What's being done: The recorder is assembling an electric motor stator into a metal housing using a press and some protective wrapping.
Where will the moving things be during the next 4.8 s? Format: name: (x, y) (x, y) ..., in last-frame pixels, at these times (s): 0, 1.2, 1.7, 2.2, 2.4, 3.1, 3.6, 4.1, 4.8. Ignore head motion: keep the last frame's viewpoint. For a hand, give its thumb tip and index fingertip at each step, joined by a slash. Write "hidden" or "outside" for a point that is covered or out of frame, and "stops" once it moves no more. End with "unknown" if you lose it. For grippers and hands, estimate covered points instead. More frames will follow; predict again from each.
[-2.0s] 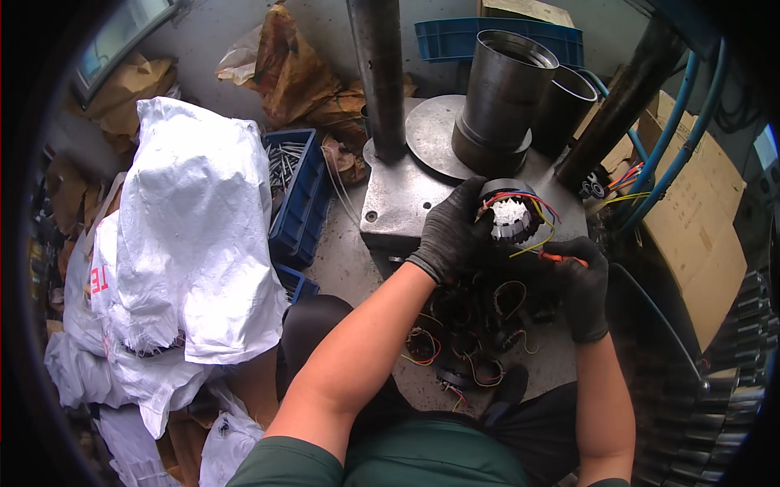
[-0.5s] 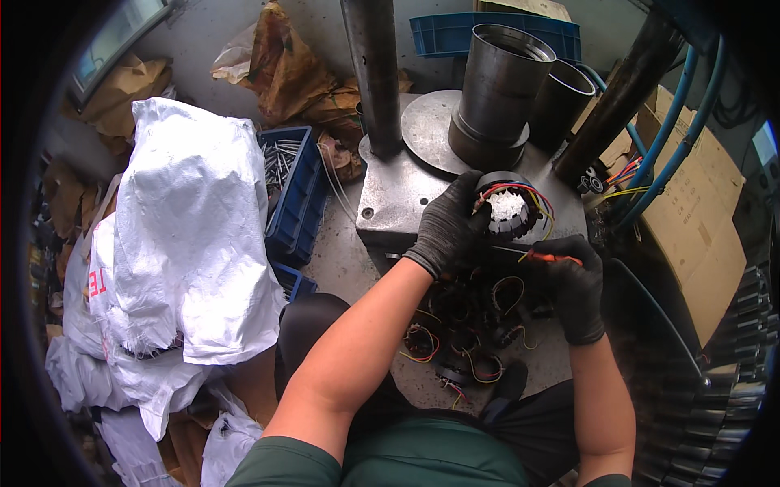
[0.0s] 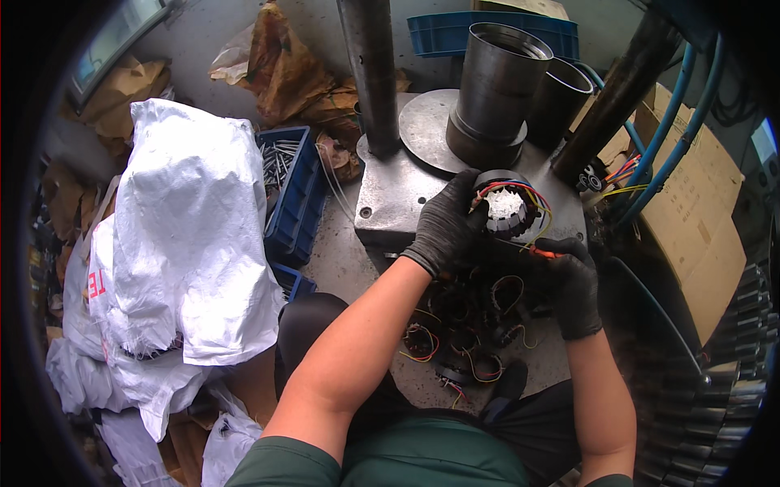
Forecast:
ring-shaped motor stator with colored wires: (505, 207) (499, 192) (501, 223) (533, 244) (539, 240) (543, 241) (539, 239) (502, 196) (509, 202)
orange-handled screwdriver: (537, 251) (566, 247) (610, 276) (577, 294) (586, 287) (591, 282) (579, 266) (554, 244) (535, 248)
left hand: (482, 202)/(476, 174) (480, 196)/(474, 182) (480, 225)/(470, 206) (513, 252)/(489, 198) (526, 285)/(505, 203) (510, 289)/(505, 198) (518, 271)/(507, 201) (482, 198)/(473, 175) (492, 202)/(480, 171)
right hand: (554, 264)/(545, 245) (575, 243)/(576, 241) (633, 271)/(632, 262) (538, 303)/(549, 260) (549, 295)/(555, 263) (561, 290)/(558, 265) (553, 277)/(550, 244) (557, 249)/(557, 236) (534, 252)/(537, 238)

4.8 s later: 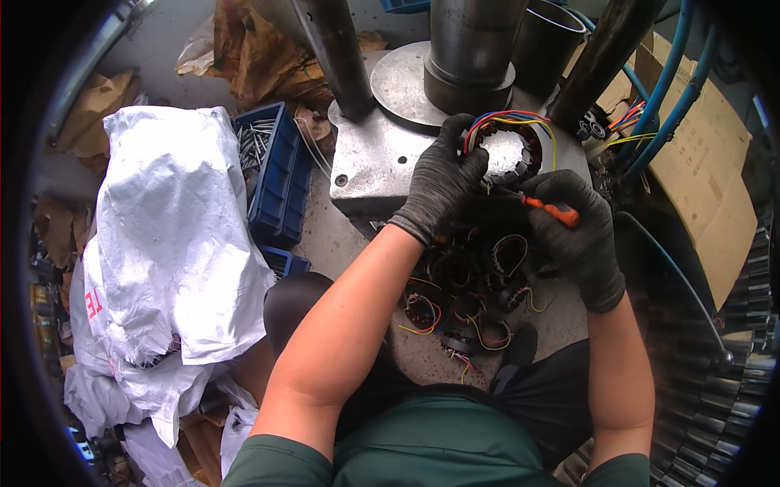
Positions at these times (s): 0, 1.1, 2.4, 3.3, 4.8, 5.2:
ring-shaped motor stator with colored wires: (503, 153) (513, 164) (506, 159) (517, 164) (466, 200) (509, 195)
orange-handled screwdriver: (536, 203) (544, 194) (552, 200) hidden (527, 147) (527, 147)
left hand: (483, 155)/(467, 122) (492, 167)/(487, 125) (483, 154)/(477, 123) (483, 171)/(450, 117) (480, 208)/(504, 172) (491, 183)/(507, 184)
right hand: (536, 208)/(539, 192) (556, 185)/(550, 185) (558, 203)/(551, 195) (541, 166)/(536, 143) (536, 238)/(543, 217) (255, 246)/(247, 201)

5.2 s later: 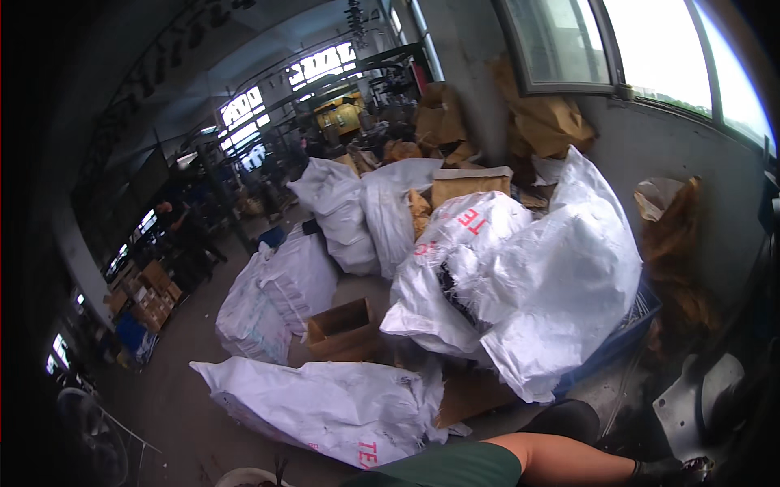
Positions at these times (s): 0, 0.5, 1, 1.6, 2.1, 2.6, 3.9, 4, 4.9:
ring-shaped motor stator with colored wires: (695, 468) hidden hidden (658, 477) outside outside hidden hidden hidden
left hand: (685, 462)/(685, 470) (653, 434)/(656, 438) (658, 451)/(660, 455) (655, 484)/outside outside outside (692, 472)/(700, 466) (691, 474)/(700, 468) outside/(700, 477)
right hand: (655, 396)/(666, 376) (585, 368)/(588, 354) (595, 383)/(597, 376) unknown

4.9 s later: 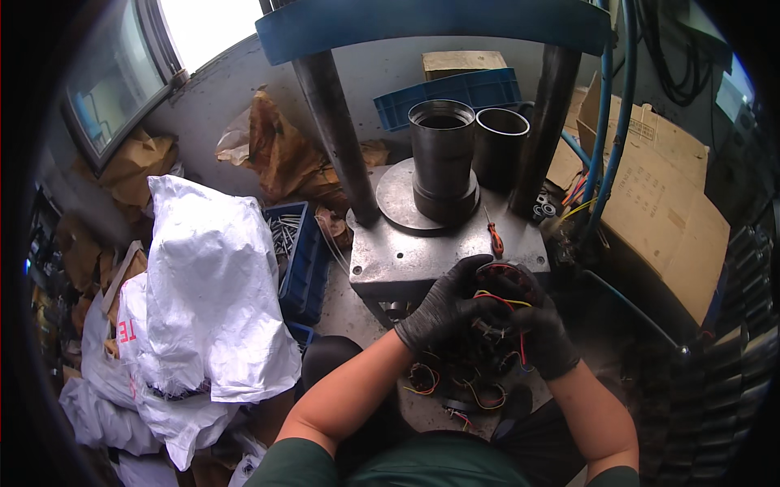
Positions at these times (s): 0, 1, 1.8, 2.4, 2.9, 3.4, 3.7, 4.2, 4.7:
ring-shaped motor stator with colored wires: (507, 298) (501, 299) (520, 284) (498, 280) (433, 97) (433, 110) (434, 108) (432, 107) (441, 107)
left hand: (494, 302)/(492, 262) (477, 291)/(474, 249) (491, 343)/(516, 287) (489, 330)/(524, 300) (458, 124)/(437, 116) (441, 136)/(419, 122) (447, 132)/(425, 117) (443, 132)/(418, 125) (449, 136)/(424, 119)
right hand: (521, 319)/(498, 272) (541, 291)/(504, 274) (583, 265)/(544, 259) (559, 259)/(509, 256) (558, 275)/(535, 280) (541, 275)/(525, 284) (528, 282)/(513, 288) (524, 288)/(508, 294) (522, 290)/(505, 293)

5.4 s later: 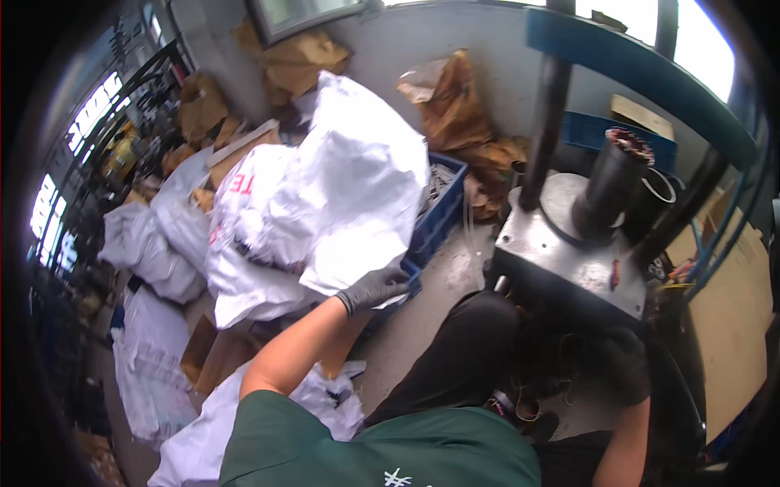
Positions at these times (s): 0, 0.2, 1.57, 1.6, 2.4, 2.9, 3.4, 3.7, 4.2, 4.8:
grey-white wrapping sheet: hidden hidden (291, 396) (289, 396) (298, 358) (388, 282) (414, 283) (413, 283) (434, 286) (423, 312)
long white woven sack with red lettering: (225, 426) (225, 426) (237, 424) (233, 426) (248, 431) stops
left hand: (413, 287)/(413, 276) (367, 357)/(365, 353) (299, 423)/(295, 416) (295, 422)/(291, 415) (269, 349)/(279, 338) (360, 284)/(358, 282) (372, 279)/(393, 273) (380, 291)/(391, 282) (411, 317)/(405, 308) (417, 329)/(422, 314)
right hand: (606, 341)/(605, 332) (604, 343)/(602, 334) (636, 386)/(634, 378) (633, 384)/(632, 376) (513, 287)/(504, 270) (433, 271)/(423, 268) (434, 258)/(431, 262) (437, 258)/(431, 256) (443, 266)/(444, 262) (427, 321)/(430, 305)

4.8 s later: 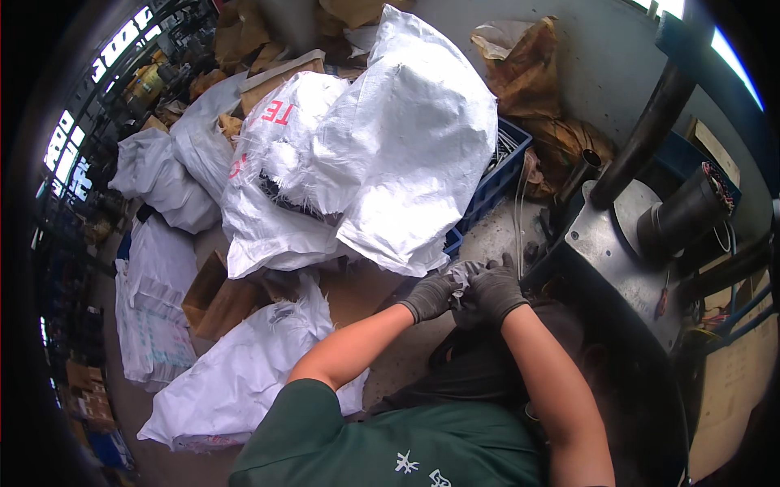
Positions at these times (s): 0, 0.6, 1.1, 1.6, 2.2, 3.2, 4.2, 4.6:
grey-white wrapping sheet: (464, 285) (457, 253) (475, 236) (493, 267) (480, 253) (488, 279) (485, 270) (485, 267)
pinkish-brown wrapping sheet: (329, 355) (329, 355) (329, 355) (329, 355) hidden (449, 268) (429, 290) (430, 303)
left hand: (452, 301)/(460, 286) (464, 274)/(462, 246) (387, 346)/(382, 347) (315, 337)/(309, 330) (359, 384)/(355, 377) (441, 293)/(458, 264) (418, 322)/(419, 312) (417, 324)/(422, 312)
right hand: (469, 298)/(474, 280) (462, 262)/(475, 240) (490, 234)/(489, 225) (484, 248)/(489, 241) (479, 241)/(478, 237) (483, 258)/(478, 247) (446, 325)/(435, 315) (482, 263)/(496, 229)

